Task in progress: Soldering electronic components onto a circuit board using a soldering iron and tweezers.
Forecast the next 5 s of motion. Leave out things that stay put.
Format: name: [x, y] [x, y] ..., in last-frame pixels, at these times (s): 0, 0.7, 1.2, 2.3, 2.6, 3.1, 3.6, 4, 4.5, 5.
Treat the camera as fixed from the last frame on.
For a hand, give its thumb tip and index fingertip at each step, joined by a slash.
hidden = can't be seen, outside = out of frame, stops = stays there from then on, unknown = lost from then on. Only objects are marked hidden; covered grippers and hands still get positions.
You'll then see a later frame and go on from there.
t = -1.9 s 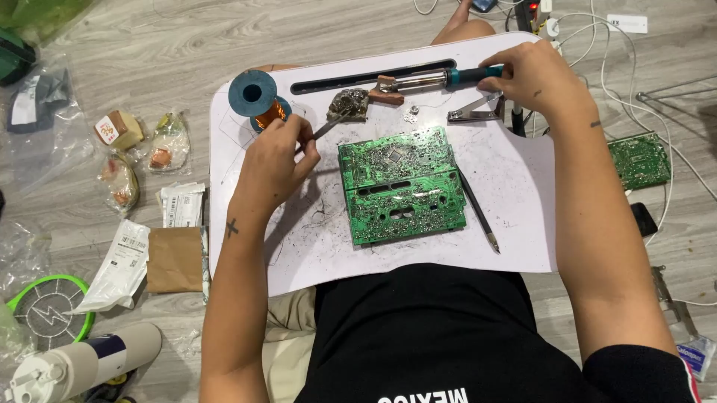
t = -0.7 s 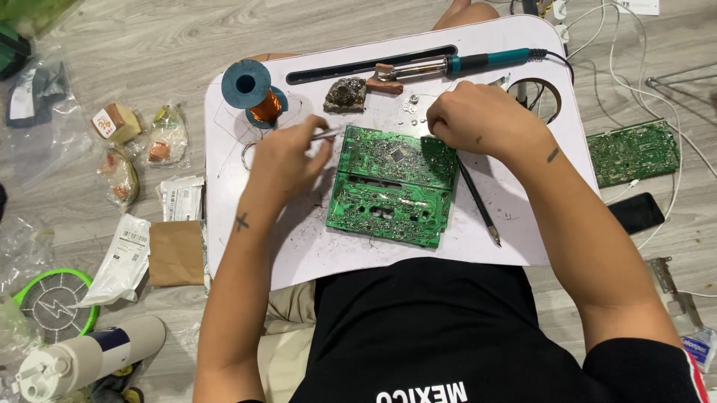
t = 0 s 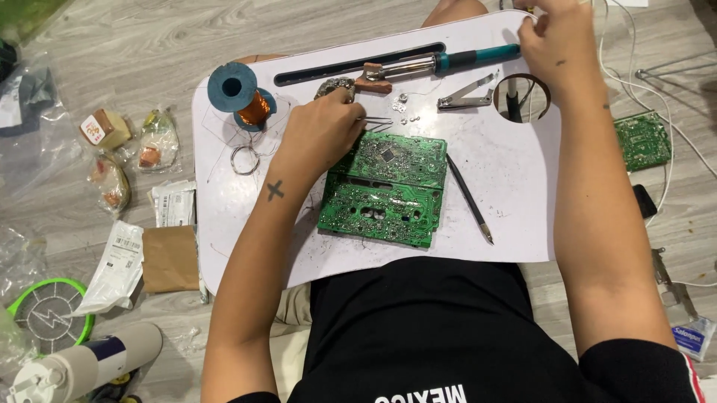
green slotted circuit board: [383, 188] [383, 188] [383, 188] [383, 188] [383, 188] [381, 187] [388, 184] [399, 183] stops
left hand: [360, 117]/[352, 121] [359, 116]/[355, 120] [357, 118]/[353, 116] [357, 117]/[354, 116] [359, 116]/[354, 117] [348, 108]/[351, 110] stops
right hand: [532, 23]/[518, 6] [504, 33]/[502, 23] [509, 37]/[504, 28] [515, 41]/[505, 13] [472, 49]/[463, 35] [449, 141]/[440, 138] [451, 139]/[436, 129] [453, 121]/[437, 106] [501, 51]/[488, 32] [478, 61]/[472, 46]

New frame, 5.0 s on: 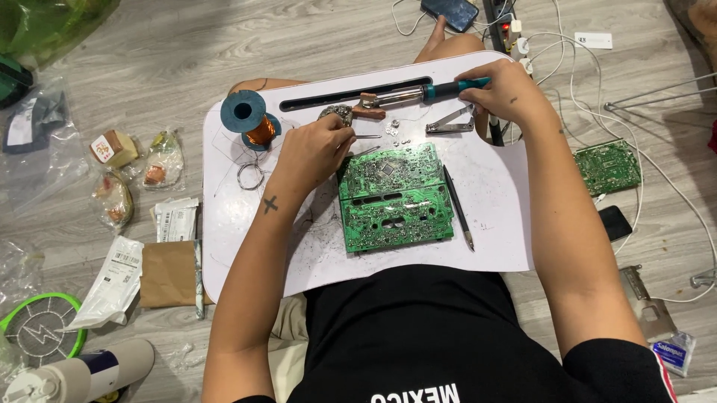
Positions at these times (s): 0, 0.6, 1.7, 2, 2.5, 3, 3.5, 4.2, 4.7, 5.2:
teal-handled soldering iron: [428, 92] [435, 74] [433, 105] [436, 199] [432, 227] stops
metal tweezers: [358, 140] [356, 138] [325, 215] [323, 246] stops
left hand: [351, 135]/[348, 136] [347, 133]/[344, 134] [318, 219]/[319, 215] [315, 244]/[317, 242] stops
right hand: [466, 96]/[460, 83] [473, 76]/[463, 69] [467, 99]/[475, 73] [463, 206]/[486, 189] [456, 237]/[478, 222] [450, 234]/[470, 222] [452, 235]/[471, 220] [453, 239]/[472, 225] [454, 238]/[476, 229] [455, 237]/[477, 229]

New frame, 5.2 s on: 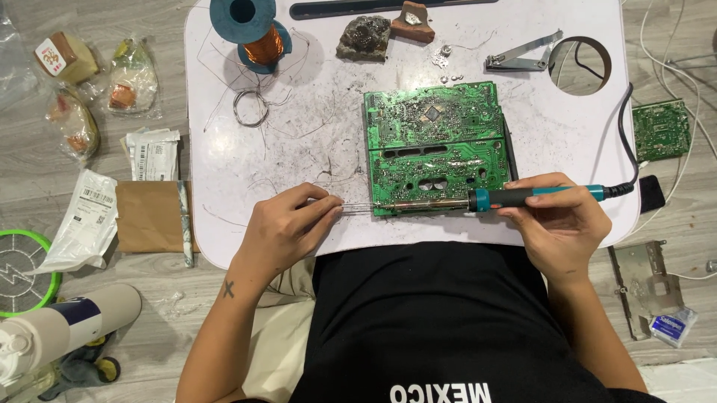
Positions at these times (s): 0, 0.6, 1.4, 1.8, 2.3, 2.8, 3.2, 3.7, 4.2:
right hand: [502, 211]/[535, 205] [501, 210]/[534, 204] [501, 209]/[533, 200] [501, 211]/[532, 200] [500, 209]/[529, 198] [499, 208]/[528, 197] [495, 209]/[516, 199] stops

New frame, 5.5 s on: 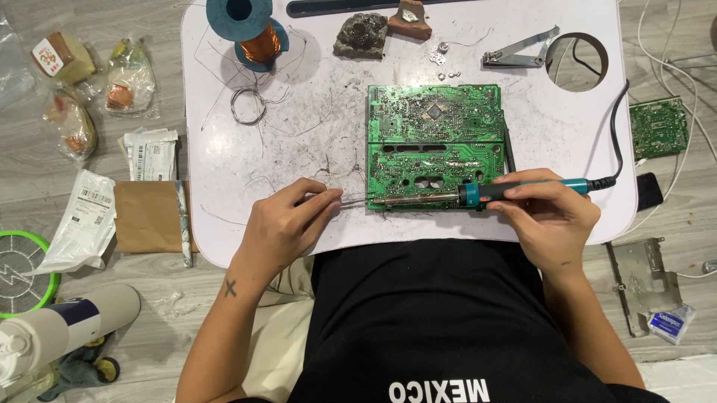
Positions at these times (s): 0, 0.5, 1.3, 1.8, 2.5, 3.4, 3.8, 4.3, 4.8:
teal-handled soldering iron: [468, 195] [472, 195] [471, 195] [469, 193] [473, 189] [474, 189] [475, 188] [517, 150] outside
metal tweezers: [342, 199] [341, 200] [341, 201] [341, 208] [340, 206] [337, 202] [328, 188] [330, 177] [320, 163]
left hand: [335, 200]/[336, 193] [335, 200]/[336, 193] [332, 201]/[336, 194] [334, 210]/[339, 201] [329, 207]/[335, 198] [327, 199]/[330, 192] [317, 187]/[319, 177] [322, 180]/[322, 173] [317, 173]/[313, 159]
right hand: [492, 207]/[510, 197] [494, 208]/[514, 196] [492, 207]/[513, 197] [491, 206]/[509, 196] [494, 203]/[516, 192] [497, 202]/[515, 192] [497, 201]/[517, 191] [536, 155]/[561, 143] outside

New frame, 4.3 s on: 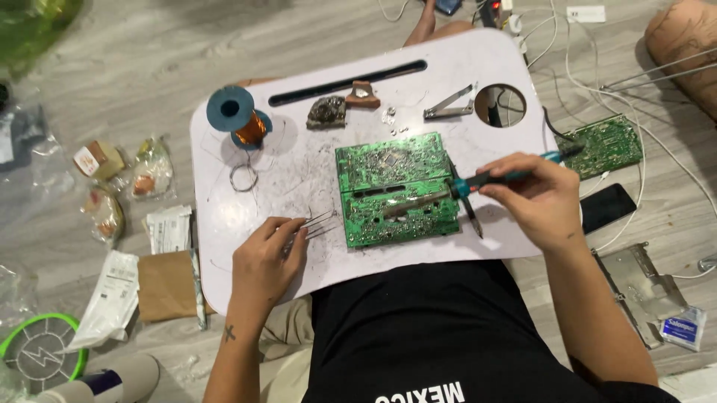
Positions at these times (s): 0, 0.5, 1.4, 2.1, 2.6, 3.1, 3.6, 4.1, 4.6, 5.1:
teal-handled soldering iron: [459, 188] [426, 52] [431, 66] [431, 66] [433, 79] [435, 79] [434, 81] [434, 81] [435, 82] [437, 86]
metal tweezers: [310, 227] [305, 218] [305, 215] [305, 217] [304, 218] [304, 218] [302, 218] [305, 217] [294, 231] [294, 231]
left hand: [304, 230]/[304, 224] [300, 225]/[297, 215] [300, 223]/[297, 208] [301, 224]/[297, 213] [301, 225]/[297, 213] [300, 226]/[297, 213] [301, 224]/[296, 210] [297, 224]/[294, 231] [302, 239]/[295, 276] [341, 269]/[324, 275]
right hand: [475, 189]/[491, 178] [445, 50]/[448, 27] [453, 64]/[454, 42] [453, 70]/[452, 41] [462, 85]/[459, 76] [466, 86]/[461, 65] [459, 67]/[466, 68] [468, 57]/[465, 57] [457, 63]/[471, 66] [471, 221]/[461, 198]

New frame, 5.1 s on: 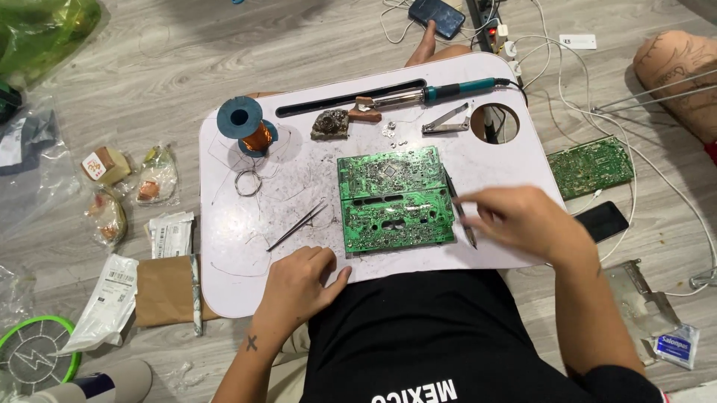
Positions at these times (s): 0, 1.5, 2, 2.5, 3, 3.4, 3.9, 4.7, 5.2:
green slotted circuit board: [395, 200] [396, 202] [397, 202] [397, 201] [399, 200] [396, 199] [385, 206] stops
left hand: [344, 269]/[327, 274] [348, 259]/[324, 248] [350, 256]/[327, 249] [366, 269]/[340, 208] [358, 267]/[363, 244] [352, 274]/[356, 276] [364, 281]/[369, 281] [345, 268]/[344, 264] [346, 258]/[346, 258]
right hand: [468, 222]/[459, 200] [457, 234]/[459, 239] [460, 231]/[461, 237] [458, 230]/[460, 238] [463, 224]/[465, 232] [456, 232]/[459, 232] [449, 240]/[454, 241] [361, 282]/[383, 271] [363, 271]/[376, 270]

